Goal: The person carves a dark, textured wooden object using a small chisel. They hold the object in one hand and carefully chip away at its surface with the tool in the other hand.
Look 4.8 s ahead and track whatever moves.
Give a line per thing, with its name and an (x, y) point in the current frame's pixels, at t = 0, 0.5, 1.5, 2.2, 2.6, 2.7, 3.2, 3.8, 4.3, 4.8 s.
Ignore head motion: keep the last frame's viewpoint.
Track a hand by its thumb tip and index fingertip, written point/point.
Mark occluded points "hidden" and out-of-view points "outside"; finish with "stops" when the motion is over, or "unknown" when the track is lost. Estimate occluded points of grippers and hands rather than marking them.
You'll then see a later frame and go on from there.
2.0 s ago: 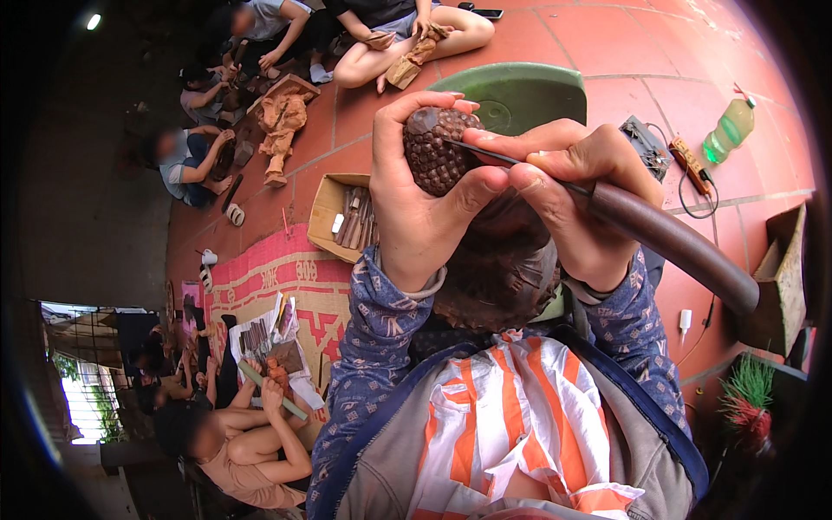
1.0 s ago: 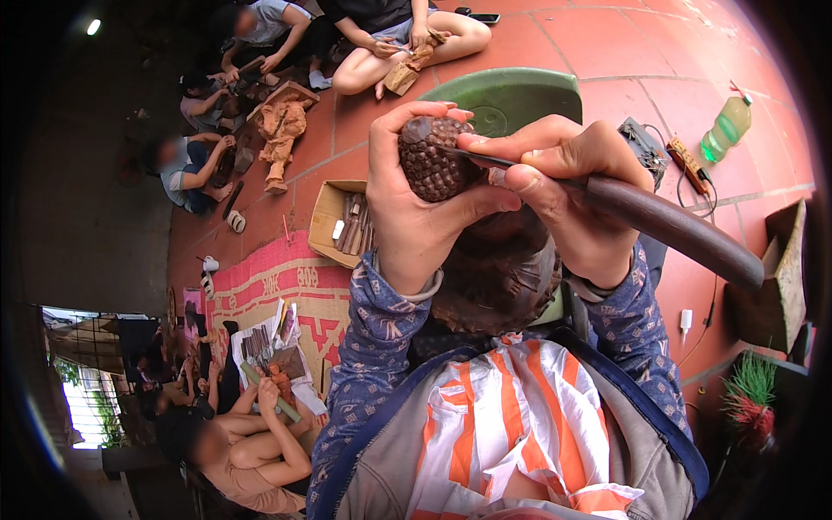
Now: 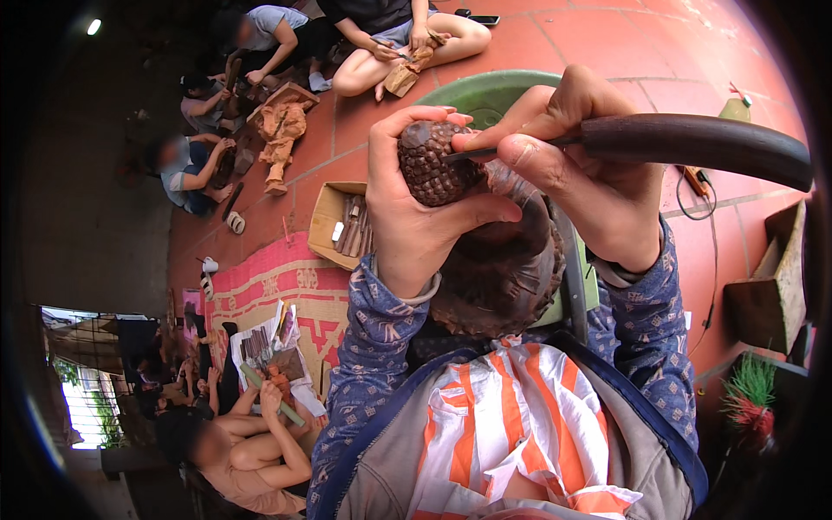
dark wooden Buddha statue: (484, 237) (485, 240) (486, 236) (489, 235) (475, 237) (472, 239) (459, 244) (474, 240) (486, 236) (481, 244)
wooden-handled chisel: (618, 138) (557, 38) (579, 74) (629, 148) (604, 214) (590, 221) (564, 249) (555, 141) (578, 155) (565, 134)
left hand: (520, 204)/(440, 111) (529, 208)/(442, 111) (523, 204)/(435, 112) (515, 216)/(430, 118) (501, 218)/(413, 120) (498, 217)/(410, 120) (494, 220)/(407, 121) unknown
right hand: (506, 149)/(549, 145) (451, 139)/(483, 122) (464, 148)/(486, 142) (579, 146)/(584, 152) (519, 204)/(549, 187) (499, 203)/(535, 186) (474, 219)/(507, 201) (491, 180)/(512, 158) (505, 173)/(527, 157) (498, 163)/(521, 148)

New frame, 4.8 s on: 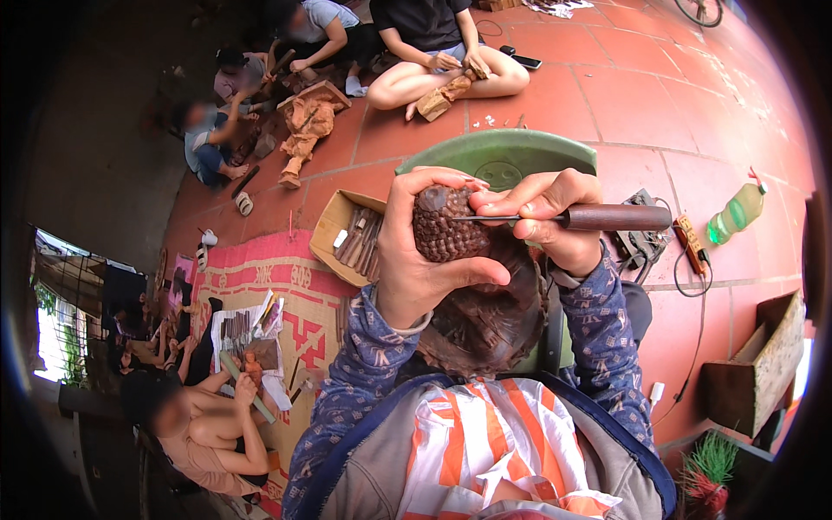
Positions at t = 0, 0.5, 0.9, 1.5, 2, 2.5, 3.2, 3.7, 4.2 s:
dark wooden Buddha statue: (478, 294) (479, 290) (476, 290) (470, 277) (470, 277) (459, 267) (463, 290) stops
wooden-handled chisel: (575, 217) (586, 230) (583, 250) (561, 373) (531, 375) (523, 351) (495, 360) stops
left hand: (513, 283)/(457, 179) (509, 277)/(459, 177) (517, 281)/(463, 176) (475, 338)/(458, 328) (471, 322)/(416, 169) (499, 321)/(482, 190) (478, 298)/(474, 176) (476, 293)/(475, 177) (481, 290)/(475, 177)
right hand: (509, 230)/(533, 221) (526, 230)/(544, 224) (522, 241)/(542, 231) (512, 394)/(521, 356) (493, 429)/(506, 376) (477, 383)/(488, 351) (454, 351)/(475, 331) (452, 352)/(487, 333) (440, 356)/(476, 335)

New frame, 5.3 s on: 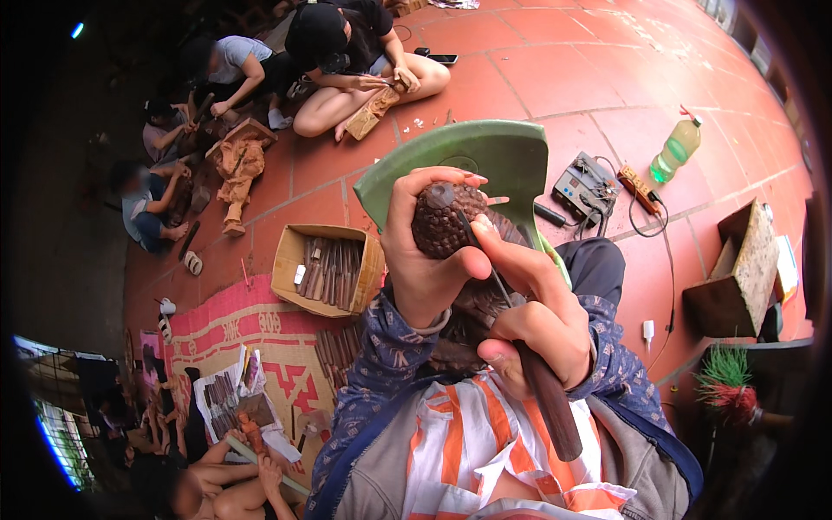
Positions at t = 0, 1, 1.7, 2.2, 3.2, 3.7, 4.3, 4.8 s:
wooden-handled chisel: (523, 344) (526, 359) (590, 298) (542, 319) (583, 301) (595, 300) (623, 278) (577, 309)
left hand: (498, 274)/(451, 174) (499, 270)/(452, 172) (508, 271)/(445, 175) (500, 271)/(441, 179) (499, 245)/(447, 181) (501, 244)/(449, 178) (493, 279)/(404, 219) (483, 306)/(433, 283)
right hand: (467, 352)/(501, 329) (468, 355)/(502, 330) (564, 324)/(553, 300) (508, 347)/(516, 314) (533, 310)/(541, 295) (537, 310)/(557, 292) (662, 290)/(591, 303) (622, 352)/(538, 321)

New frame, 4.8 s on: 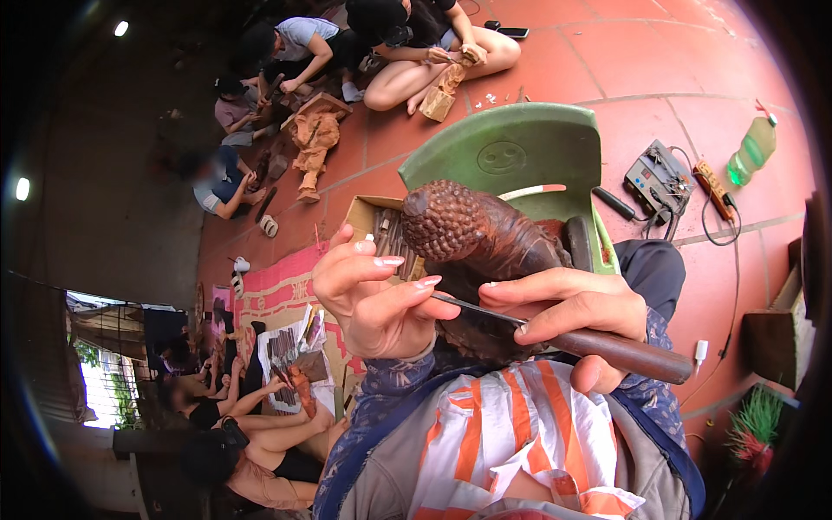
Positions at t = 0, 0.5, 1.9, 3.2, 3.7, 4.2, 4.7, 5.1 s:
dark wooden Buddha statue: (491, 266) (487, 279) (487, 280) (476, 275) (476, 275) (476, 275) (491, 273) (487, 273)
wooden-handled chisel: (566, 338) (550, 320) (553, 321) (655, 360) (588, 334) (620, 217) (598, 182) (598, 191)
left hand: (476, 312)/(419, 284) (476, 288)/(421, 151) (478, 281)/(438, 175) (482, 305)/(430, 167) (487, 311)/(480, 298) (485, 279)/(393, 227) (500, 238)/(421, 162) (500, 235)/(426, 164)
right hand: (597, 402)/(527, 339) (523, 360)/(519, 319) (519, 351)/(540, 334) (597, 386)/(610, 319) (543, 382)/(528, 318) (533, 226)/(546, 214) (511, 200)/(515, 184) (502, 206)/(531, 200)

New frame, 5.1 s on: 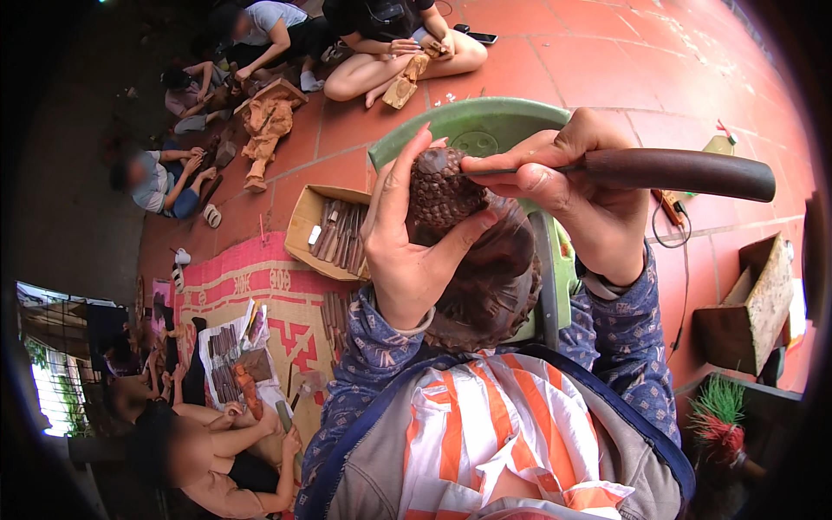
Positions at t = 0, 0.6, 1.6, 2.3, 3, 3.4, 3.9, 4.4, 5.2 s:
wooden-handled chisel: (608, 166) (621, 193) (622, 175) (604, 101) (608, 252) (621, 225) (636, 163) (627, 151) (628, 129)
left hand: (491, 212)/(424, 134) (490, 210)/(426, 134) (494, 213)/(432, 136) (488, 212)/(427, 136) (466, 284)/(430, 240) (433, 265)/(392, 224) (494, 225)/(433, 144) (495, 225)/(433, 144) (497, 218)/(434, 138)
right hand: (519, 172)/(542, 171) (509, 190)/(542, 181) (515, 177)/(531, 175) (492, 165)/(512, 157) (498, 283)/(514, 271) (512, 257)/(536, 251) (528, 172)/(553, 165) (511, 168)/(534, 166) (496, 188)/(530, 176)

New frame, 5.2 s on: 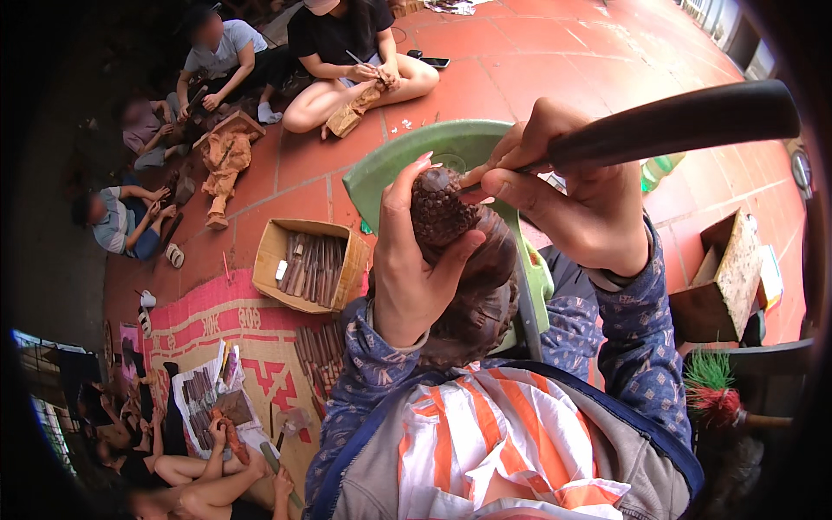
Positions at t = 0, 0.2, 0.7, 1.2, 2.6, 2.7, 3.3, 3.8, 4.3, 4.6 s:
wooden-handled chisel: (605, 140) (631, 214) (597, 268) (606, 198) (598, 188) (596, 191) (617, 203) (566, 321) (584, 262) (582, 255)
left hand: (483, 231)/(421, 160) (490, 243)/(420, 161) (467, 296)/(441, 283) (442, 264)/(377, 211) (486, 225)/(425, 155) (485, 226)/(425, 155) (488, 268)/(399, 175) (461, 291)/(431, 277) (370, 517)/outside (370, 483)/outside
right hand: (495, 201)/(524, 188) (539, 260)/(565, 234) (504, 298)/(521, 281) (534, 205)/(544, 200) (511, 194)/(534, 187) (510, 194)/(534, 191) (538, 243)/(566, 237) (524, 351)/(513, 317) (605, 287)/(564, 274) (602, 278)/(563, 269)

